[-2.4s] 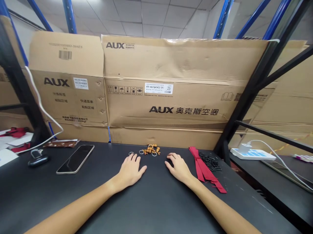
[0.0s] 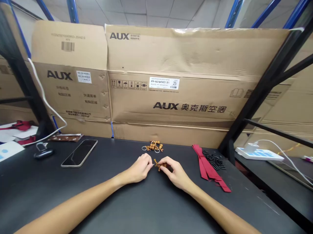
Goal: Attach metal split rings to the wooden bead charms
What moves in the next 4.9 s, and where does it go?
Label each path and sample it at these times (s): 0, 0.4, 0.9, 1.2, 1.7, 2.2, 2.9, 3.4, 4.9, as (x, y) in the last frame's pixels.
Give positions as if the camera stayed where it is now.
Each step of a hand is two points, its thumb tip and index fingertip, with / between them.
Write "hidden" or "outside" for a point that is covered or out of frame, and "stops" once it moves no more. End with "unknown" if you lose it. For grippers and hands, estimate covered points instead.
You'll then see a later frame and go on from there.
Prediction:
silver split ring: (153, 165) (154, 166) (155, 167) (156, 168) (155, 170) (158, 168) (156, 168) (155, 168) (153, 152)
wooden bead charm: (161, 166) (161, 167) (161, 168) (163, 167) (162, 168) (163, 165) (160, 169) (161, 166) (159, 150)
left hand: (152, 163)/(151, 168) (156, 165)/(155, 171) (157, 165)/(153, 172) (156, 166)/(154, 172) (157, 176)/(153, 173) (156, 171)/(156, 172) (155, 171)/(156, 172) (154, 170)/(154, 172) (155, 184)/(159, 164)

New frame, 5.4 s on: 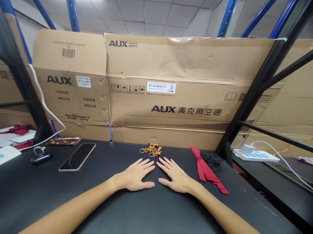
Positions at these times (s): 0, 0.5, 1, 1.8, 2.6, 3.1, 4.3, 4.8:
silver split ring: (151, 155) (151, 155) (151, 155) (151, 161) (152, 172) (154, 170) hidden hidden
wooden bead charm: (157, 153) (157, 153) (157, 153) (157, 159) (159, 169) (161, 166) (158, 171) (162, 165)
left hand: (154, 187)/(157, 168) (153, 186)/(157, 167) (154, 185)/(157, 167) (151, 177)/(155, 163) (154, 178)/(153, 173) (154, 174)/(154, 175) (153, 175)/(152, 175) (150, 170)/(150, 173)

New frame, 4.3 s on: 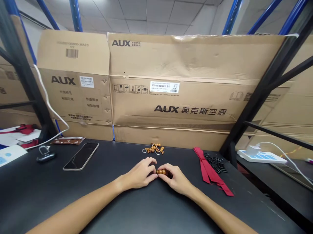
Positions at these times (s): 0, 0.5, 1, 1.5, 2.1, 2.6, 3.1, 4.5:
wooden bead charm: (162, 172) (166, 166) (173, 159) (176, 159) stops
silver split ring: (144, 151) (144, 151) (146, 150) (159, 173) (157, 170) (158, 170) (158, 172) (155, 170)
wooden bead charm: (151, 150) (151, 150) (151, 150) (158, 165) (161, 169) (162, 170) (162, 171) (165, 166)
left hand: (156, 175)/(155, 175) (154, 170)/(153, 173) (148, 159)/(148, 155) (155, 176)/(161, 175) (157, 174)/(156, 171) (157, 175)/(157, 175) (157, 175)/(158, 177) (154, 171)/(153, 173)
right hand: (161, 174)/(158, 172) (165, 166)/(163, 166) (172, 161)/(171, 159) (165, 172)/(157, 165) (162, 171)/(159, 171) (163, 171)/(160, 172) (162, 172)/(160, 173) (167, 166)/(164, 167)

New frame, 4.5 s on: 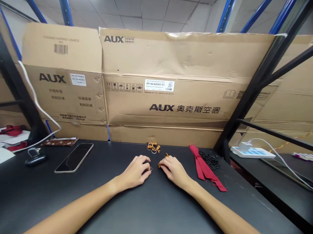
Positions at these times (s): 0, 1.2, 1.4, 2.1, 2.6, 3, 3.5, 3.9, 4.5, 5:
silver split ring: (150, 169) (138, 154) stops
silver split ring: (154, 151) (158, 169) (157, 170) (157, 170) (158, 170) hidden hidden hidden (157, 169) (157, 169)
wooden bead charm: (158, 148) (160, 163) (159, 167) (159, 167) (162, 172) (161, 172) (161, 173) (161, 174) (161, 172) (164, 172)
left hand: (150, 171)/(149, 173) (157, 173)/(160, 174) (158, 173)/(157, 174) (155, 169)/(155, 172) (158, 173)/(158, 172) (158, 175)/(161, 172) (157, 172)/(160, 171) (157, 171)/(158, 171) stops
right hand: (163, 165)/(160, 166) (163, 166)/(158, 163) (163, 166)/(161, 169) (160, 169)/(157, 168) (160, 166)/(161, 171) (161, 165)/(161, 169) (160, 165)/(160, 169) (159, 165)/(159, 169) (159, 169)/(160, 170) (159, 170)/(161, 172)

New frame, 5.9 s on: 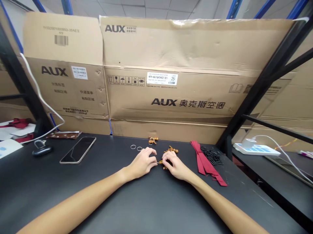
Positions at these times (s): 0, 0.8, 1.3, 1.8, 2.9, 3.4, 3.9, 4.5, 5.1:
silver split ring: (157, 163) (158, 164) hidden hidden hidden hidden (145, 149) stops
wooden bead charm: (163, 164) (163, 163) (161, 163) (160, 163) (166, 159) (168, 154) hidden hidden hidden
silver split ring: (152, 139) (152, 139) (152, 139) (152, 139) (152, 139) hidden hidden hidden (163, 164)
wooden bead charm: (151, 142) (151, 142) (151, 142) (151, 142) (151, 142) (154, 142) (160, 158) (157, 158) (160, 162)
left hand: (157, 163)/(156, 164) (157, 166)/(157, 167) (158, 167)/(156, 167) (158, 168)/(156, 168) (148, 156)/(149, 157) (154, 150)/(155, 148) (158, 159)/(160, 158) (156, 159)/(160, 154) (158, 163)/(158, 166)
right hand: (163, 160)/(164, 164) (164, 160)/(165, 164) (163, 161)/(163, 165) (163, 162)/(163, 165) (165, 158)/(163, 156) (166, 155)/(167, 151) (161, 163)/(159, 161) (162, 159)/(160, 163) (162, 159)/(164, 162)

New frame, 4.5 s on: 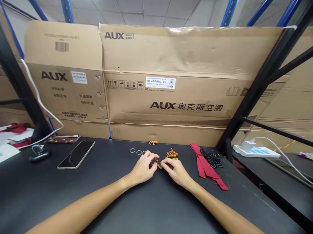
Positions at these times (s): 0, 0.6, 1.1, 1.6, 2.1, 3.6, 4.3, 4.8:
left hand: (156, 163)/(160, 158) (158, 167)/(158, 170) (157, 163)/(158, 167) (158, 163)/(158, 166) (158, 164)/(159, 167) (158, 165)/(159, 167) (156, 164)/(157, 166) (155, 164)/(156, 166)
right hand: (162, 163)/(160, 167) (162, 163)/(164, 166) (159, 168)/(160, 164) (159, 168)/(162, 171) (160, 166)/(161, 170) (162, 170)/(162, 170) (159, 169)/(161, 171) (159, 169)/(160, 172)

